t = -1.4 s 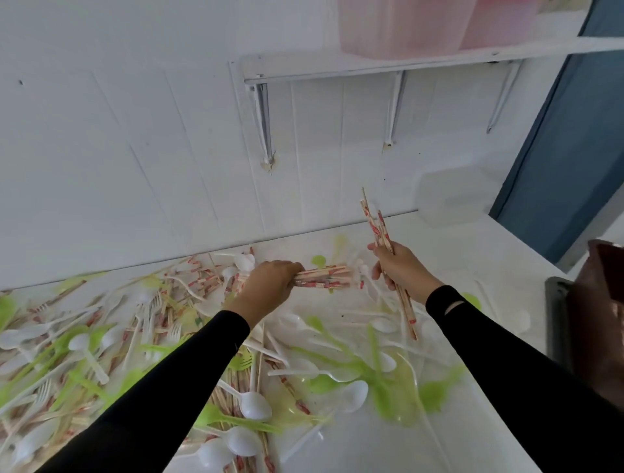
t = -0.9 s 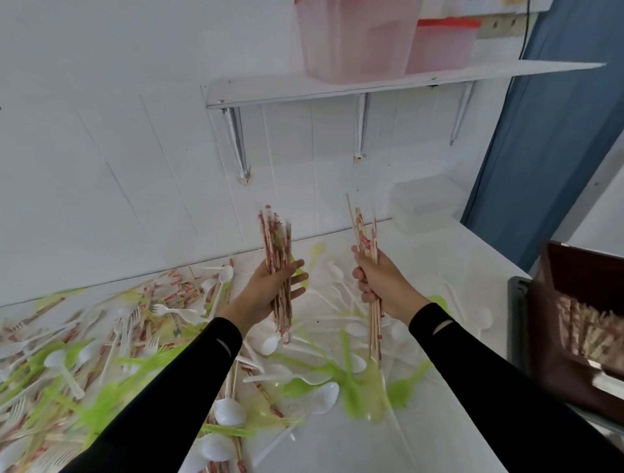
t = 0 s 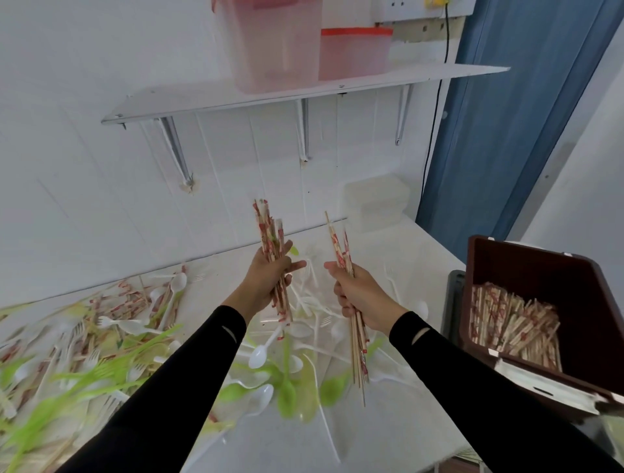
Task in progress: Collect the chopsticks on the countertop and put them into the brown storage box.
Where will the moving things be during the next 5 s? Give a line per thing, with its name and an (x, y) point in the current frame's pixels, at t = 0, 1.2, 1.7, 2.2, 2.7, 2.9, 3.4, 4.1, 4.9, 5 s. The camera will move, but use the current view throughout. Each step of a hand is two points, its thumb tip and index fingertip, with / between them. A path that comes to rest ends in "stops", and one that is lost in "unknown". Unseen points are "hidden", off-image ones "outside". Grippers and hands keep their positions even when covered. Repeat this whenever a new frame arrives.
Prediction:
thick bundle of wrapped chopsticks: (274, 261) (218, 303) (206, 285) (209, 285) (315, 246) (373, 242) (516, 280) (502, 306) (499, 313) (499, 313)
thin bundle of wrapped chopsticks: (351, 297) (305, 272) (281, 281) (322, 241) (383, 229) (458, 219) (564, 310) (538, 328) (542, 327) (543, 327)
left hand: (291, 263)/(285, 245) (220, 279)/(228, 282) (206, 265)/(212, 256) (220, 263)/(230, 269) (341, 243)/(359, 246) (396, 233)/(401, 230) (549, 289)/(546, 286) (518, 325)/(480, 272) (500, 317)/(494, 311) (503, 322)/(498, 316)
right hand: (331, 265)/(325, 268) (290, 236)/(293, 263) (269, 253)/(261, 269) (321, 204)/(323, 233) (367, 214)/(357, 238) (441, 200)/(428, 217) (549, 294)/(532, 294) (536, 327)/(549, 301) (543, 337)/(537, 335) (539, 328)/(538, 322)

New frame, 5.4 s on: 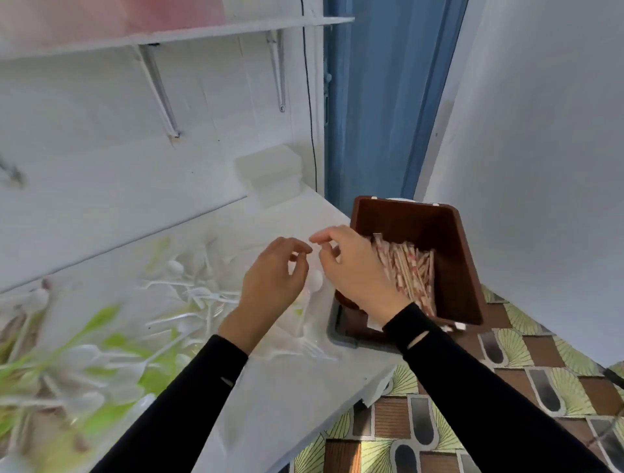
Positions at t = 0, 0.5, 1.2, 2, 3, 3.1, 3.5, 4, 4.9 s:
left hand: (301, 253)/(310, 250) outside outside outside outside outside outside outside outside
right hand: (321, 243)/(308, 240) (52, 412)/(34, 424) outside (63, 441)/(22, 455) (101, 383)/(39, 412) (98, 390)/(33, 423) (58, 406)/(31, 430) (54, 412)/(24, 433) (72, 402)/(35, 421)

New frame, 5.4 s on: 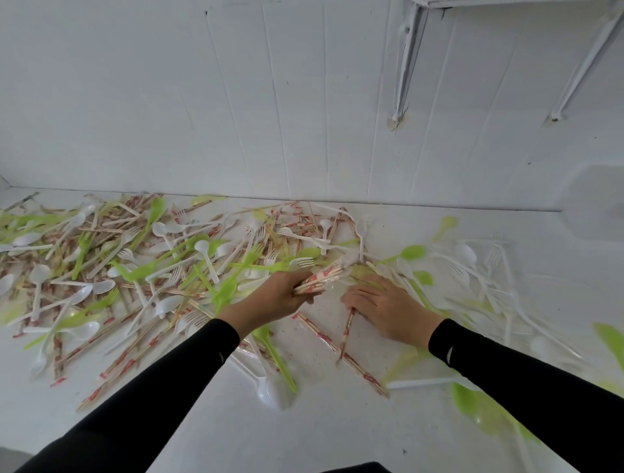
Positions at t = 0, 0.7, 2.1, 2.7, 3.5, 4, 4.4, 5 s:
thick bundle of wrapped chopsticks: (304, 286) (325, 317) (344, 231) (359, 254) (353, 291) (354, 294) (347, 271) (352, 245)
thin bundle of wrapped chopsticks: (348, 327) (440, 224) (422, 248) (450, 230) (480, 240) (528, 198) (529, 213) (498, 234)
small white plastic spoon: hidden hidden hidden hidden (457, 268) (478, 214) (456, 250) (433, 284)
left hand: (313, 293)/(316, 292) (330, 315)/(333, 311) (344, 239)/(338, 241) (356, 256)/(366, 257) (348, 285)/(364, 287) (353, 297)/(360, 293) (351, 270)/(354, 269) (357, 254)/(350, 256)
right hand: (359, 301)/(348, 300) (414, 241)/(410, 242) (392, 296)/(402, 302) (411, 285)/(420, 285) (447, 298)/(479, 220) (473, 234)/(483, 245) (447, 247)/(436, 251) (434, 277)/(428, 281)

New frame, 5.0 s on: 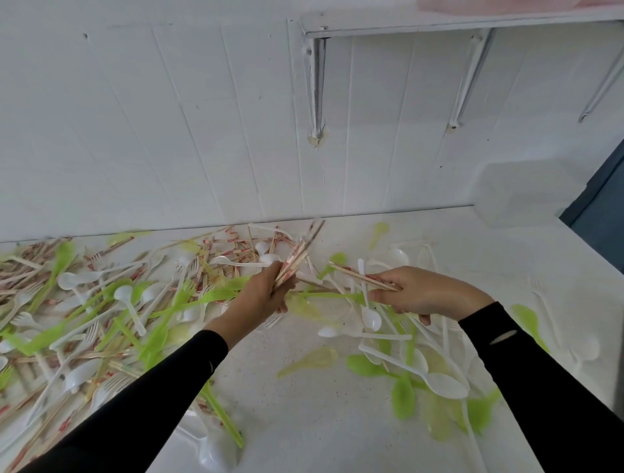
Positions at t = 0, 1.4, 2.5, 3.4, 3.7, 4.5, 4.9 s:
thick bundle of wrapped chopsticks: (288, 270) (308, 268) (284, 252) (249, 325) (231, 327) (271, 351) (380, 330)
thin bundle of wrapped chopsticks: (380, 284) (395, 286) (386, 268) (327, 305) (365, 349) (362, 390) (460, 364)
white plastic spoon: hidden (263, 260) (289, 248) (275, 291) (347, 277) hidden hidden
left hand: (294, 279)/(287, 281) (310, 271)/(304, 278) (295, 257)/(297, 260) (290, 314)/(282, 329) (259, 313)/(259, 328) (279, 377)/(280, 377) (393, 325)/(404, 334)
right hand: (367, 294)/(363, 297) (383, 282)/(379, 296) (378, 248)/(367, 243) (299, 292)/(297, 266) (339, 314)/(334, 321) (349, 381)/(333, 395) (447, 358)/(440, 347)

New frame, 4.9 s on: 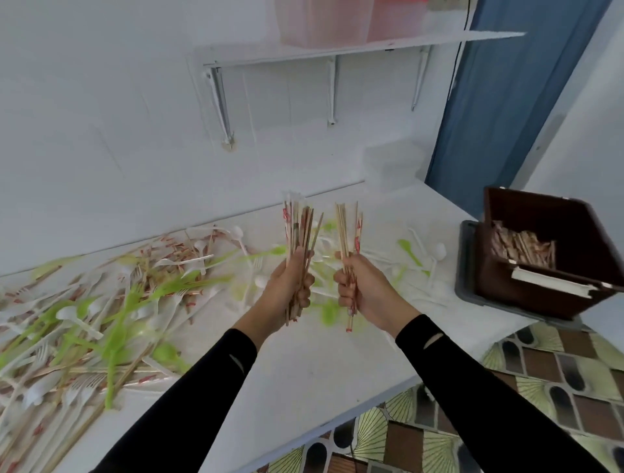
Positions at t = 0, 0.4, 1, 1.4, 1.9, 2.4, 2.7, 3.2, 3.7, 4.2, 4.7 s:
thick bundle of wrapped chopsticks: (298, 258) (434, 210) (506, 241) (507, 241) (508, 242) hidden hidden hidden hidden hidden hidden
thin bundle of wrapped chopsticks: (350, 263) (478, 220) (544, 240) (547, 248) (546, 250) hidden hidden hidden hidden hidden hidden
small bunch of wrapped chopsticks: hidden hidden hidden hidden hidden hidden hidden hidden (180, 249) (183, 253) (158, 235)
left hand: (305, 251)/(315, 258) (451, 218)/(453, 211) (518, 261)/(511, 259) (508, 260)/(505, 245) (511, 254)/(504, 256) (393, 228)/(400, 229) (287, 257)/(293, 259) (173, 272)/(179, 273) (181, 248)/(179, 240) (183, 254)/(183, 253) (157, 241)/(160, 245)
right hand: (342, 262)/(337, 258) (471, 216)/(459, 209) (540, 248)/(529, 242) (531, 262)/(524, 258) (532, 257)/(524, 255) (429, 220)/(415, 219) (318, 247)/(306, 250) (237, 251)/(229, 254) (236, 243)/(239, 241) (217, 240)/(230, 248) (208, 231)/(201, 233)

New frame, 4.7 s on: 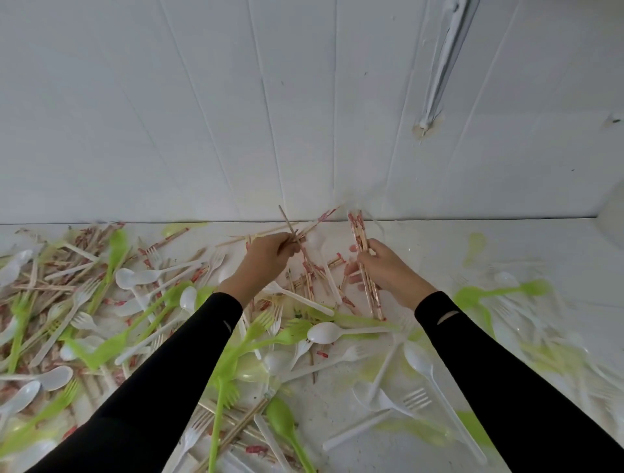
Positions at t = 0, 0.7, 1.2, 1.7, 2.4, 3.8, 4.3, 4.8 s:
small bunch of wrapped chopsticks: (295, 237) (281, 202) (256, 247) (250, 219) (281, 270) (258, 219) (248, 250) (213, 195)
small bunch of wrapped chopsticks: (366, 263) (355, 238) (344, 287) (353, 343) (374, 284) (343, 244) (314, 244) (339, 286)
left hand: (292, 245)/(295, 251) (286, 211)/(288, 216) (269, 258)/(273, 255) (261, 219)/(264, 242) (295, 292)/(279, 285) (267, 222)/(274, 230) (267, 253)/(273, 251) (227, 185)/(243, 194)
right hand: (359, 254)/(349, 252) (347, 244)/(347, 256) (343, 293)/(355, 306) (342, 363)/(343, 347) (373, 293)/(380, 301) (336, 252)/(349, 269) (321, 256)/(321, 263) (333, 287)/(307, 267)

